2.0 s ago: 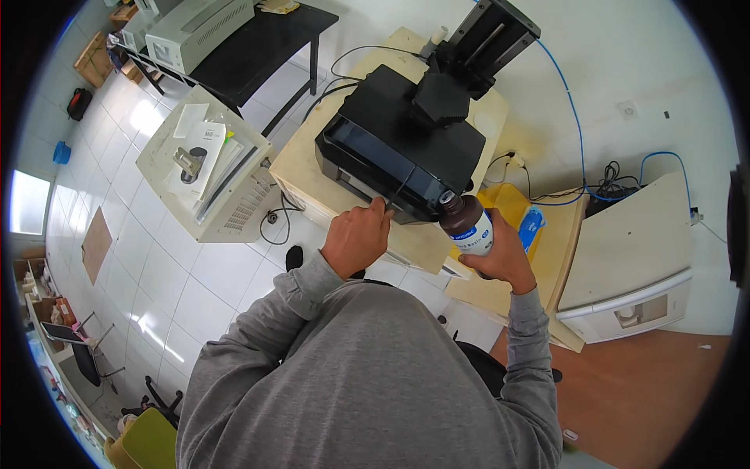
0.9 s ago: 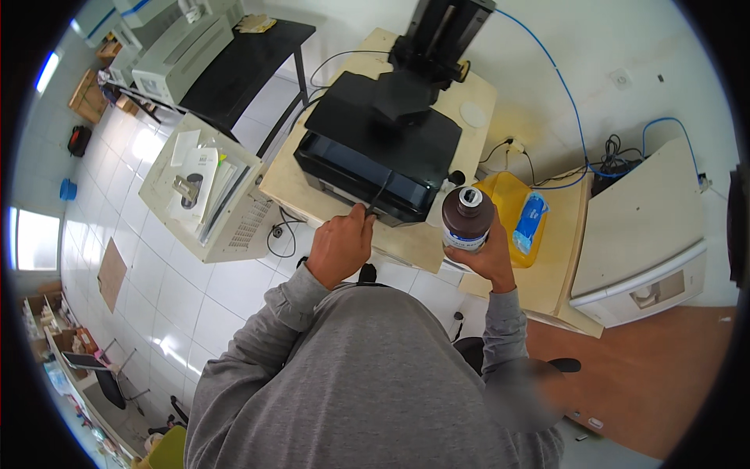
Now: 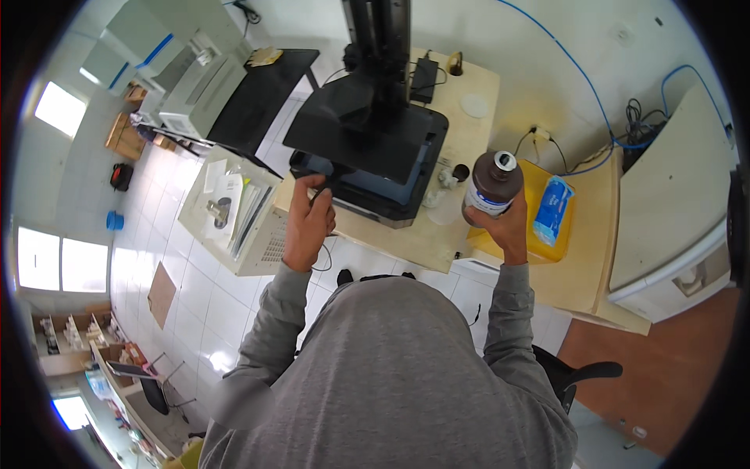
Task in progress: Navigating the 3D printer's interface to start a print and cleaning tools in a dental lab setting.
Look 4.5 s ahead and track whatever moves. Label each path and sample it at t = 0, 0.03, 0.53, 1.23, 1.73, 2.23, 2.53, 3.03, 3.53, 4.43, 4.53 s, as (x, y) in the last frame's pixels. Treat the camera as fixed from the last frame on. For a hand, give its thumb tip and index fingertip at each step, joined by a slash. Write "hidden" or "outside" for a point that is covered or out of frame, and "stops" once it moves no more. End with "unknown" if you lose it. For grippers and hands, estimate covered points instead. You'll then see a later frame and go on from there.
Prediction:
brown resin bottle with white and blue label: (492, 188) (493, 189) (485, 186) (475, 187) (470, 186) (463, 185) (462, 185) (463, 183) (466, 186) (486, 127) (480, 124)
black plastic scraper: (325, 182) (323, 179) (332, 175) hidden hidden hidden hidden hidden (327, 217) (345, 196) (345, 196)
left hand: (326, 191)/(325, 186) (327, 188)/(326, 180) (327, 176)/(324, 186) (320, 155)/(335, 172) (322, 160)/(337, 176) (329, 154)/(330, 181) (328, 154)/(329, 181) (327, 158)/(332, 182) (323, 213)/(332, 206) (343, 222)/(338, 189) (342, 223)/(337, 190)
right hand: (468, 209)/(497, 169) (469, 211)/(497, 170) (463, 209)/(491, 167) (454, 212)/(482, 168) (450, 213)/(477, 171) (443, 214)/(469, 171) (442, 213)/(467, 171) (442, 212)/(469, 168) (445, 215)/(471, 172) (464, 139)/(497, 118) (458, 134)/(490, 116)

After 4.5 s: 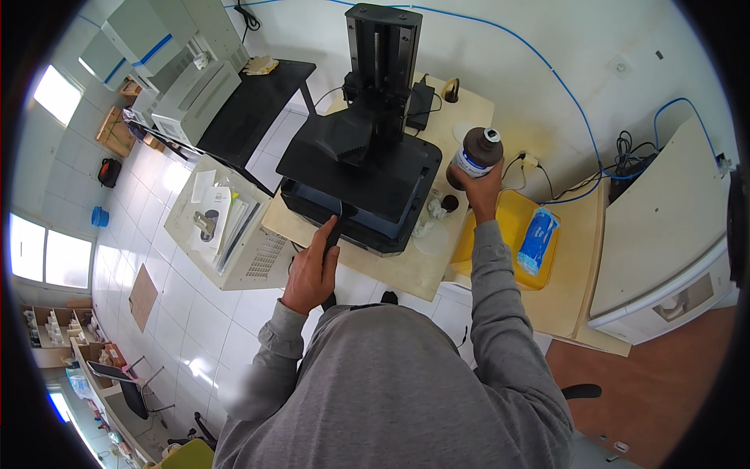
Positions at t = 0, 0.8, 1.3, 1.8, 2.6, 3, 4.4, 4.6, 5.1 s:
black plastic scraper: (339, 224) (343, 223) (344, 220) (345, 220) (344, 219) (340, 212) (319, 191) (319, 191) (311, 187)
left hand: (334, 250)/(331, 217) (337, 250)/(335, 217) (338, 247)/(337, 215) (339, 247)/(338, 215) (339, 248)/(338, 215) (334, 240)/(335, 206) (303, 213)/(311, 188) (303, 213)/(312, 188) (295, 213)/(308, 189)
right hand: (453, 166)/(486, 149) (460, 204)/(475, 198) (423, 237)/(436, 224) (456, 228)/(464, 222) (438, 255)/(442, 250) (401, 279)/(407, 280) (414, 270)/(422, 275) (412, 269)/(417, 268) (406, 258)/(412, 256)

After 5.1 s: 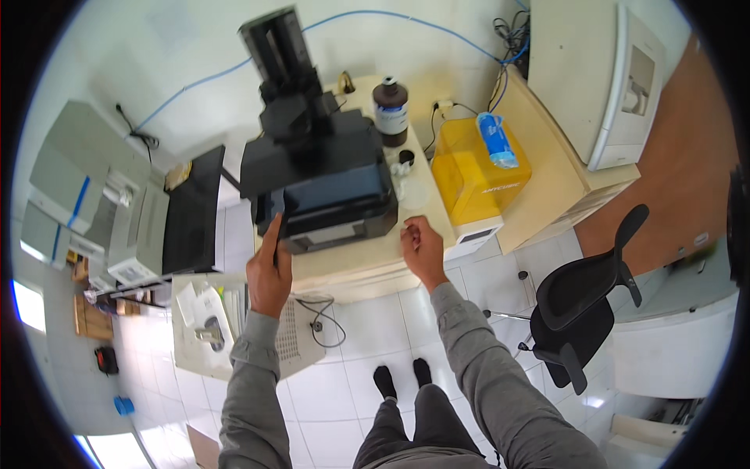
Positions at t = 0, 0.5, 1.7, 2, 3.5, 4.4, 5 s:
dark bottle cap: (407, 157) (407, 157) (394, 76) (392, 89) (389, 92) stops
black plastic scraper: (279, 212) (272, 233) (288, 264) (288, 273) (292, 281) hidden hidden
left hand: (280, 247)/(278, 216) (272, 263)/(267, 237) (289, 279)/(278, 253) (289, 288)/(278, 264) (294, 294)/(282, 271) (292, 292)/(281, 271) (293, 296)/(285, 279)
right hand: (405, 231)/(407, 225) (411, 230)/(408, 225) (403, 93)/(401, 78) (394, 110)/(392, 90) (392, 106)/(394, 86) (383, 113)/(391, 91) (387, 104)/(388, 95)

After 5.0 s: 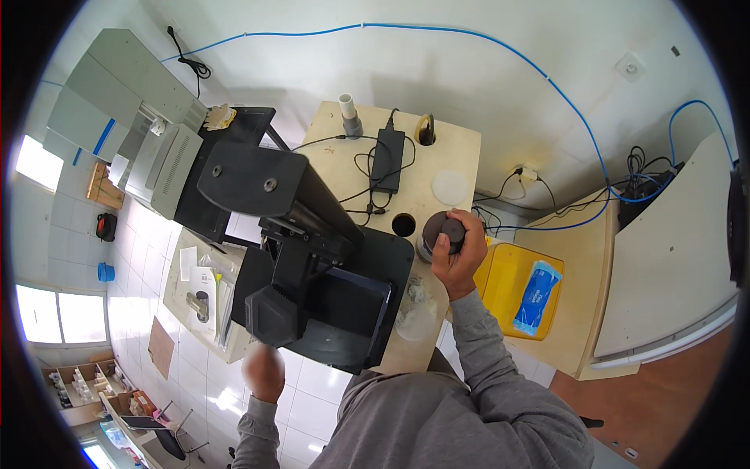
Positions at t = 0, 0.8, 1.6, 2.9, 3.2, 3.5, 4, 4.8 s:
brown resin bottle with white and blue label: (438, 237) (415, 159) (421, 161) stops
dark bottle cap: (452, 231) (424, 149) (425, 142) stops
black plastic scraper: hidden hidden hidden (281, 319) (279, 311) (279, 303) (284, 297) (291, 305)
left hand: (270, 355)/(267, 340) (267, 379)/(258, 361) (257, 388)/(246, 374) (281, 341)/(274, 318) (279, 333)/(273, 312) (282, 324)/(276, 303) (288, 317)/(282, 297) (291, 323)/(285, 304)
right hand: (444, 233)/(455, 215) (410, 151)/(426, 140) (357, 218)/(352, 229) (465, 367)/(450, 365) (419, 384)/(415, 382) (422, 418)/(426, 417) (419, 415)/(423, 412) (396, 408)/(397, 407)

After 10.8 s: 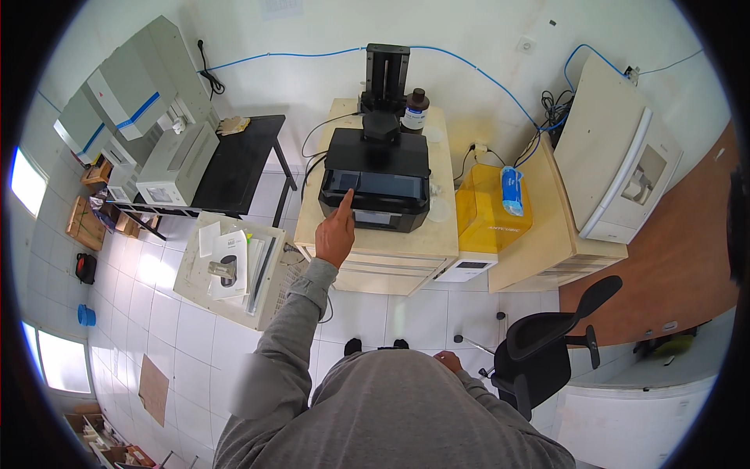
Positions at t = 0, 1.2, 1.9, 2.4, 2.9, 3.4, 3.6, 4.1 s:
black plastic scraper: (354, 188) (354, 187) (354, 188) (354, 188) (355, 190) (381, 195) (383, 198) (389, 202)
left hand: (349, 213)/(350, 188) (348, 213)/(350, 188) (349, 214)/(350, 188) (349, 215)/(350, 188) (351, 216)/(351, 190) (373, 223)/(376, 195) (381, 232)/(382, 201) (379, 237)/(380, 204)
right hand: (432, 357)/(433, 359) (432, 356)/(433, 358) (432, 356)/(433, 359) (432, 356)/(433, 358) (432, 354)/(433, 356) (387, 213)/(377, 217) (386, 206)/(378, 214) (395, 203)/(390, 208)

